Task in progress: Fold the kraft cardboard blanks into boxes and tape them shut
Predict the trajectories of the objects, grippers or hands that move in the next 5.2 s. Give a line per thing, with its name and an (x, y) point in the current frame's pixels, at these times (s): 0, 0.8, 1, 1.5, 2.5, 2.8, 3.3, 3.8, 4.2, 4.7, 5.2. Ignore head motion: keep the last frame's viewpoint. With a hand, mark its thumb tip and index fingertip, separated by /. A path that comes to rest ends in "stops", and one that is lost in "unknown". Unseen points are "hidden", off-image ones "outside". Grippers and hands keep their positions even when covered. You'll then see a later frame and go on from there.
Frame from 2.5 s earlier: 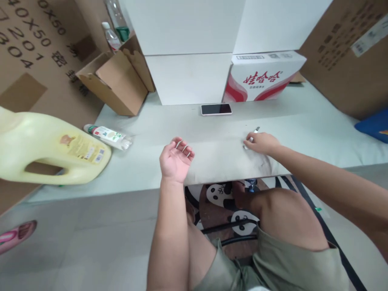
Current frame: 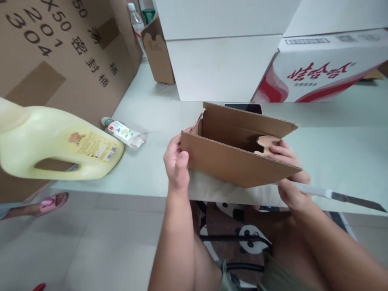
white utility knife: hidden (340, 192) (344, 181) (338, 173) (378, 195) (372, 198) (354, 162) (357, 212) (335, 204) (339, 215) outside
kraft cardboard box: (238, 150) (244, 153) (246, 154) (230, 149) (255, 147) (240, 164) (243, 164) (248, 167) stops
left hand: (184, 150)/(189, 135) (207, 146)/(197, 134) (209, 148)/(197, 130) (186, 144)/(194, 137) (230, 159)/(225, 155) (223, 153)/(228, 142) (221, 152)/(228, 143) (231, 157)/(236, 146) (230, 157)/(236, 147) (229, 156)/(236, 147) (228, 156)/(233, 146)

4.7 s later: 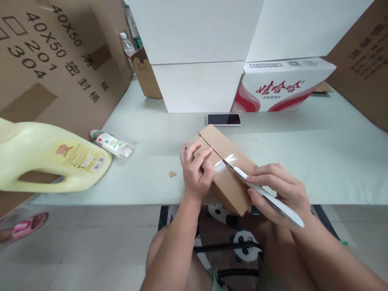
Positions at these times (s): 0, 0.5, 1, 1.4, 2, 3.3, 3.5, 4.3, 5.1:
white utility knife: (266, 194) (327, 196) (277, 161) (289, 159) stops
kraft cardboard box: (226, 170) (227, 168) (219, 169) (214, 152) (237, 152) (245, 196) (247, 204) (241, 160) outside
left hand: (206, 160)/(212, 151) (204, 160)/(209, 151) (197, 163)/(201, 149) (194, 149)/(194, 146) (217, 167)/(210, 151) unknown
right hand: (251, 185)/(247, 185) (270, 187)/(267, 178) (274, 172)/(265, 159) (249, 183)/(243, 163) (261, 171)/(274, 147) unknown

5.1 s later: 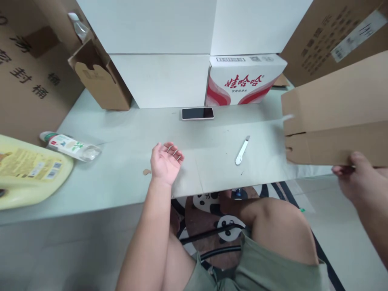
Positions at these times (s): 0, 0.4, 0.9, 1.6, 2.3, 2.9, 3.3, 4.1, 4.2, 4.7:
white utility knife: (242, 150) (242, 150) (211, 143) (59, 85) (86, 191) (257, 147) (259, 144) (254, 147) (247, 150) (279, 137)
kraft cardboard box: (339, 113) (278, 84) (278, 84) (278, 84) (278, 84) (278, 84) hidden hidden hidden hidden
kraft cardboard box: (101, 78) (101, 78) (101, 78) (102, 89) (198, 156) (212, 152) (209, 152) (191, 141) (193, 132) (222, 140)
left hand: (160, 142)/(169, 146) (153, 140)/(164, 144) (127, 147)/(139, 151) (99, 153)/(105, 167) (82, 160)/(101, 161) (164, 149)/(180, 143) (173, 147)/(169, 132) (144, 145)/(149, 139) (155, 142)/(160, 142) (198, 161)/(199, 171)
right hand: (337, 145)/(351, 151) (266, 135)/(262, 132) (225, 150)/(227, 147) (104, 96)/(90, 83) (172, 140)/(169, 136) (246, 165)/(227, 156) (235, 162)/(248, 135) (246, 150)/(230, 145) (233, 161)/(216, 150) (251, 162)/(236, 149)

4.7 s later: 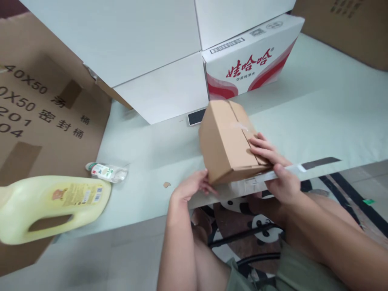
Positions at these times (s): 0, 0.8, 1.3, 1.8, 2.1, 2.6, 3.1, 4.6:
white utility knife: (291, 171) (273, 148) (308, 148) (250, 179) (247, 182) (239, 182) (247, 190) (259, 145)
kraft cardboard box: (233, 141) (206, 166) (194, 177) (190, 178) (191, 177) (194, 175) (198, 175) (211, 152)
left hand: (211, 169)/(215, 177) (195, 167)/(196, 153) (192, 171)/(193, 156) (196, 170)/(197, 155) (197, 169)/(198, 155) (196, 169)/(198, 154) (197, 171)/(199, 156) (169, 159)/(174, 153)
right hand: (272, 166)/(250, 153) (277, 143)/(265, 149) (280, 155)/(280, 143) (230, 175)/(227, 173) (227, 178)/(223, 176) (228, 177)/(222, 179) (233, 184)/(228, 189) (240, 163)/(235, 155)

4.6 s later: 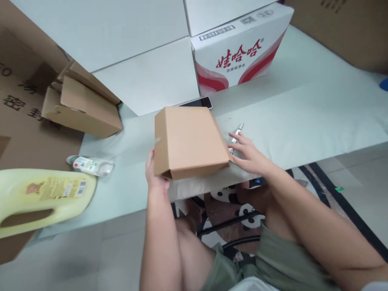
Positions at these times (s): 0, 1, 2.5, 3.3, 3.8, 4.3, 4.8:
kraft cardboard box: (191, 141) (214, 157) (233, 224) (296, 281) (184, 175) (218, 171) (214, 166)
left hand: (154, 151)/(160, 146) (187, 181)/(171, 165) unknown
right hand: (226, 155)/(222, 148) (241, 157)/(229, 147) (276, 164)/(263, 168) (264, 188)/(264, 183) (256, 144)/(241, 145) (237, 159)/(231, 149) (246, 152)/(236, 147)

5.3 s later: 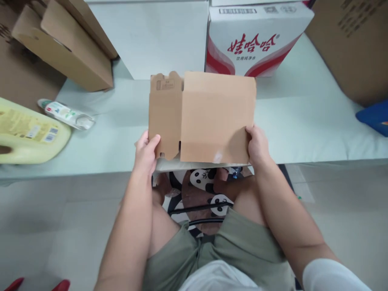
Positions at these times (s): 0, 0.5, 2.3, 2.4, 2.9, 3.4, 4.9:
white utility knife: (256, 131) (256, 131) (23, 77) outside (90, 77) (219, 131) (223, 116)
kraft cardboard box: (202, 117) hidden hidden hidden hidden (280, 42) (280, 42)
kraft cardboard box: (65, 49) (65, 49) (65, 49) (77, 61) (126, 90) (186, 132) (191, 126)
left hand: (163, 134)/(161, 130) (152, 129)/(158, 132) (92, 137)/(101, 141) (95, 138)/(101, 142) (87, 142)/(91, 145) (112, 137)/(131, 118) (154, 142)/(134, 113)

